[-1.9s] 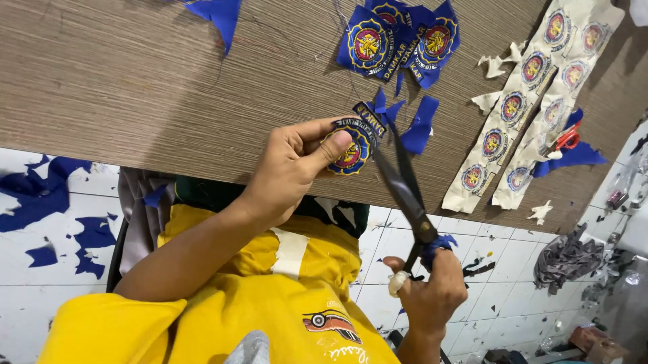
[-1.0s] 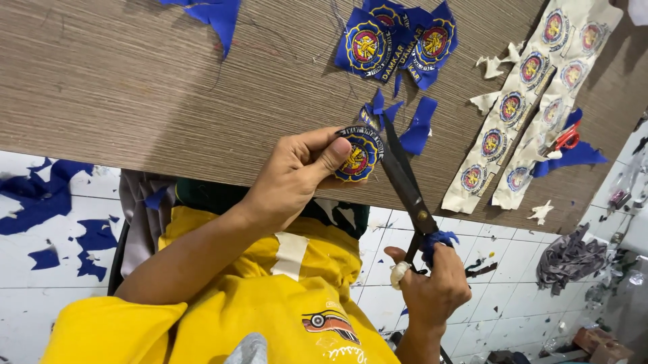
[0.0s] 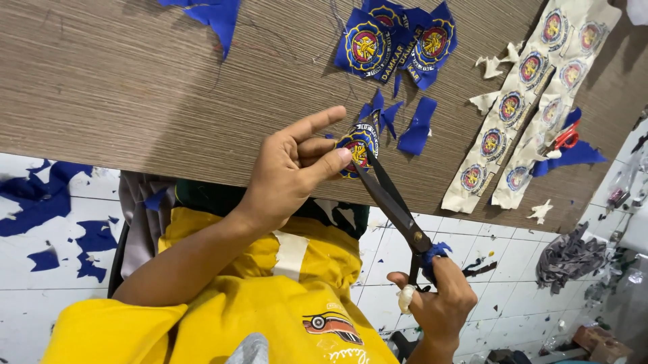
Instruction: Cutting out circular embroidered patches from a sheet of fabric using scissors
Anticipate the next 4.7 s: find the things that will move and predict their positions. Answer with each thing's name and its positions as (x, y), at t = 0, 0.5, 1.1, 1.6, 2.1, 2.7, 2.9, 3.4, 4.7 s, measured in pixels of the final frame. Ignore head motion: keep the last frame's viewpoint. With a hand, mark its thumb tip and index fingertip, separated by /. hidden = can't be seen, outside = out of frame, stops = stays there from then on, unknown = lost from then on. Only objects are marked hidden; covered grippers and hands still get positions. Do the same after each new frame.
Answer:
large black tailor scissors: (413, 231) (415, 223) (422, 234) (424, 232) (453, 235) (430, 232) (431, 228) (425, 232) (454, 239)
trimmed round DAMKAR patch: (357, 150) (362, 162) (359, 137) (358, 135) (359, 144) (361, 146) (364, 148) (360, 140) (373, 156)
left hand: (348, 156)/(346, 110) (349, 163)/(352, 118) (343, 144)/(346, 118) (341, 144)/(344, 118) (343, 148)/(346, 125) (347, 157)/(333, 139) (351, 161)/(327, 151) (347, 152)/(315, 149) (358, 167)/(326, 90)
right hand: (391, 272)/(428, 280) (387, 260)/(431, 276) (400, 260)/(439, 277) (405, 255)/(446, 272) (412, 257)/(441, 269) (400, 260)/(438, 274) (403, 255)/(438, 274) (401, 259)/(439, 275) (411, 262)/(449, 286)

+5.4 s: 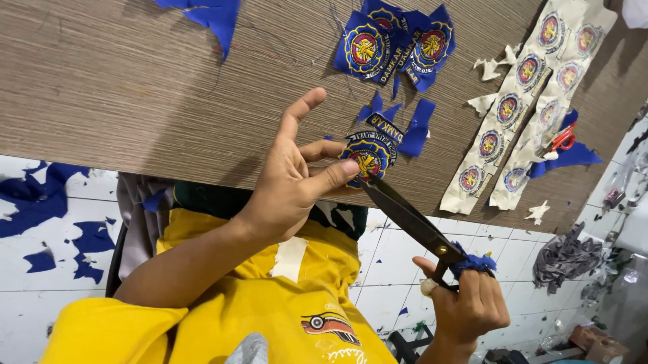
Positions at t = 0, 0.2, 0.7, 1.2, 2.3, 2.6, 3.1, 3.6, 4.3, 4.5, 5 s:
large black tailor scissors: (436, 245) (451, 243) (509, 201) (482, 166) (516, 191) (517, 196) (512, 203) (427, 227) (426, 224) (428, 227) (503, 186)
trimmed round DAMKAR patch: (369, 157) (370, 161) (390, 209) (380, 207) (406, 197) (399, 188) (397, 189) (389, 161) (387, 149) (385, 150) (406, 197)
left hand: (354, 169)/(319, 92) (355, 170)/(335, 105) (384, 213)/(393, 188) (386, 221)/(385, 204) (370, 233)/(376, 240) (357, 186)/(372, 183) (371, 193)/(375, 203) (346, 156)/(349, 171) (343, 167)/(336, 174) (341, 164)/(334, 170) (369, 195)/(356, 203)
right hand: (414, 255)/(458, 291) (417, 259)/(454, 286) (393, 222)/(423, 235) (394, 205)/(409, 218) (418, 194)/(427, 215) (418, 194)/(427, 216) (414, 194)/(420, 212) (395, 256)/(434, 275) (404, 255)/(447, 271) (408, 258)/(451, 270) (422, 235)/(439, 230)

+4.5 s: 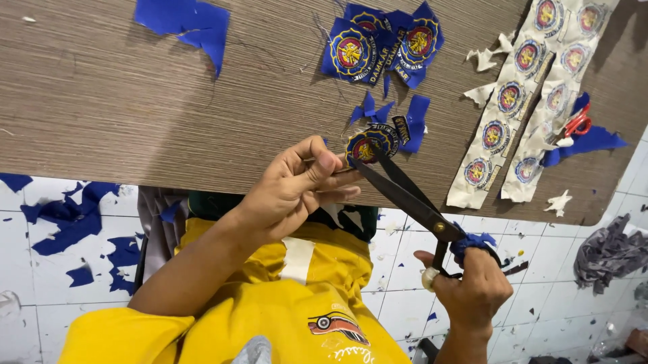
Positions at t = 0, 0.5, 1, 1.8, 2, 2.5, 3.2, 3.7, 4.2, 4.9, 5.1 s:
large black tailor scissors: (434, 222) (505, 175) (507, 152) (523, 171) (515, 170) (529, 189) (502, 195) (503, 179) (463, 196) (437, 211) (447, 208)
trimmed round DAMKAR patch: (372, 145) (402, 191) (406, 181) (418, 199) (414, 199) (426, 209) (420, 213) (401, 207) (424, 161) (422, 132) (424, 141)
large blue fabric scrap: (188, 23) (188, 23) (188, 23) (357, 106) (390, 120) (436, 197) hidden hidden hidden hidden hidden
short blue fabric strip: (415, 122) (415, 122) (415, 122) (415, 122) (415, 122) (440, 165) hidden hidden hidden hidden hidden
left hand: (330, 161)/(324, 168) (359, 189)/(347, 198) (278, 119)/(293, 93) (355, 169)/(345, 113) (373, 199)/(382, 134) (390, 197)/(425, 153) (418, 234)/(422, 196) (389, 154)/(408, 155) (400, 177)/(410, 177) (402, 145)/(407, 151) (411, 152)/(410, 144)
right hand: (415, 255)/(460, 265) (425, 230)/(442, 223) (428, 187)/(437, 198) (439, 207)/(445, 218) (434, 207)/(441, 215) (444, 219)/(451, 228) (426, 223)/(434, 232) (422, 212)/(431, 219) (422, 295)/(413, 239) (411, 250)/(450, 274) (413, 266)/(453, 266)

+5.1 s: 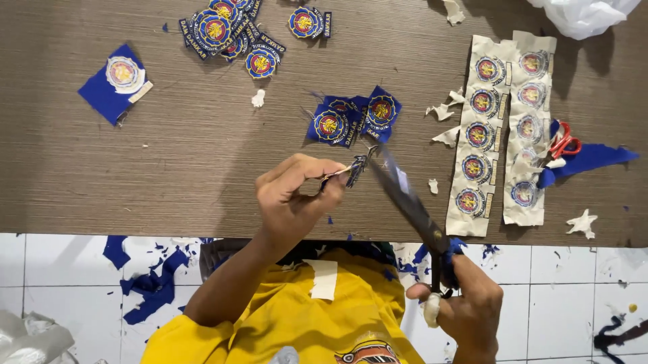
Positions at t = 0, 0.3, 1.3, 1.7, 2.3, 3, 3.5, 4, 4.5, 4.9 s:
large black tailor scissors: (427, 227) (431, 238) (400, 210) (397, 201) (480, 116) (480, 132) (457, 151) (490, 158) (494, 151) (491, 157)
trimmed round DAMKAR patch: (351, 169) (354, 177) (292, 61) (278, 32) stops
embroidered patch on blue fabric square: (329, 124) (329, 124) (329, 124) (334, 120) (358, 171) (355, 180) (349, 228) (372, 197) (365, 206) (388, 179)
left hand: (343, 176)/(338, 171) (348, 183)/(343, 174) (283, 96)/(251, 68) (339, 131)/(324, 107) (361, 168)/(362, 168) (373, 197)/(366, 188) (368, 229)/(373, 234) (383, 228)/(380, 194) (361, 217)/(358, 220) (365, 200)/(369, 198)
right hand: (406, 282)/(445, 280) (419, 291)/(467, 297) (390, 258)/(392, 258) (386, 235)/(384, 243) (385, 171)/(411, 168) (389, 185)/(413, 184) (407, 256)/(401, 226) (392, 200)/(411, 200) (402, 202)/(418, 200) (383, 194)/(406, 200)

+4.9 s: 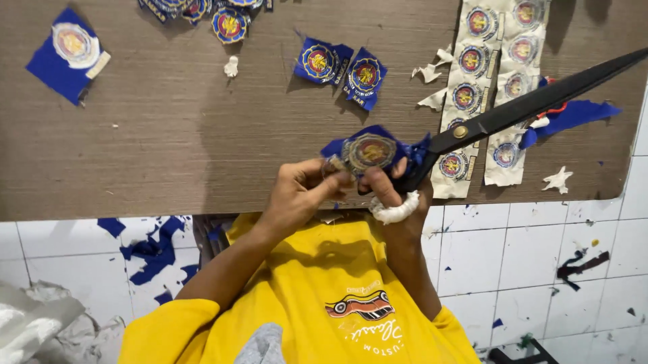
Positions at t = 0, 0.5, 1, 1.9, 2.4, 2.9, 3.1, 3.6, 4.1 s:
large black tailor scissors: (468, 129) (388, 215) (371, 207) (368, 210) (379, 221) (374, 216) (374, 223) stops
embroidered patch on blue fabric square: (367, 154) (336, 103) (337, 130) (339, 133) (338, 137) (343, 144) (346, 148) (347, 159) (346, 157)
left hand: (344, 176)/(349, 174) (328, 140)/(328, 138) (334, 156)/(315, 139) (335, 160)/(297, 154) (324, 155)/(328, 133) (332, 163)/(318, 152) (335, 169)/(319, 154) (333, 171)/(291, 157) (333, 167)/(291, 157)
right hand: (363, 168)/(385, 173) (408, 278)/(395, 267) (393, 275)/(385, 263) (379, 273)/(381, 269) (405, 277)/(384, 267) (400, 280)/(386, 271) (404, 283)/(390, 273) (404, 290)/(394, 278) (405, 290)/(398, 276)

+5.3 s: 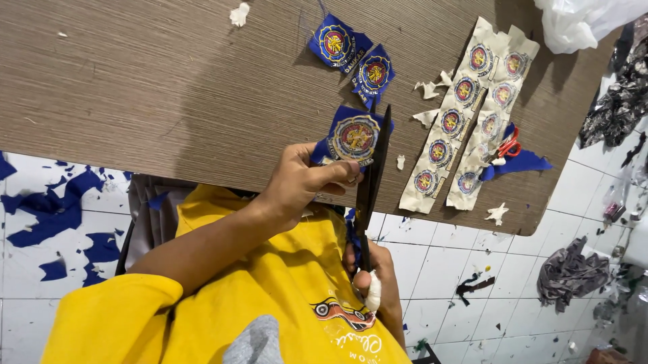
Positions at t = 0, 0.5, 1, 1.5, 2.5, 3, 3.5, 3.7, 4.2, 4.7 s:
large black tailor scissors: (364, 209) (366, 209) (368, 212) (370, 211) (372, 209) (371, 212) (371, 211) (368, 208) (367, 208) (372, 196)
embroidered patch on blue fabric square: (355, 139) (356, 139) (355, 164) (355, 165) (356, 167) (354, 163) (356, 176) (354, 173) (350, 174) (349, 159)
left hand: (355, 168)/(350, 162) (350, 169)/(350, 166) (367, 170)/(368, 158) (367, 170)/(369, 158) (369, 173)/(364, 170) (363, 170)/(364, 163) (370, 171)/(366, 167) (366, 166)/(361, 164) (362, 163)/(358, 161) (355, 171)/(354, 132)
right hand: (370, 279)/(353, 265) (367, 276)/(354, 264) (383, 289)/(353, 264) (379, 287)/(356, 263) (374, 281)/(357, 262) (377, 288)/(360, 267) (375, 283)/(357, 261) (372, 276)/(355, 254) (374, 279)/(356, 257) (369, 264)/(357, 251)

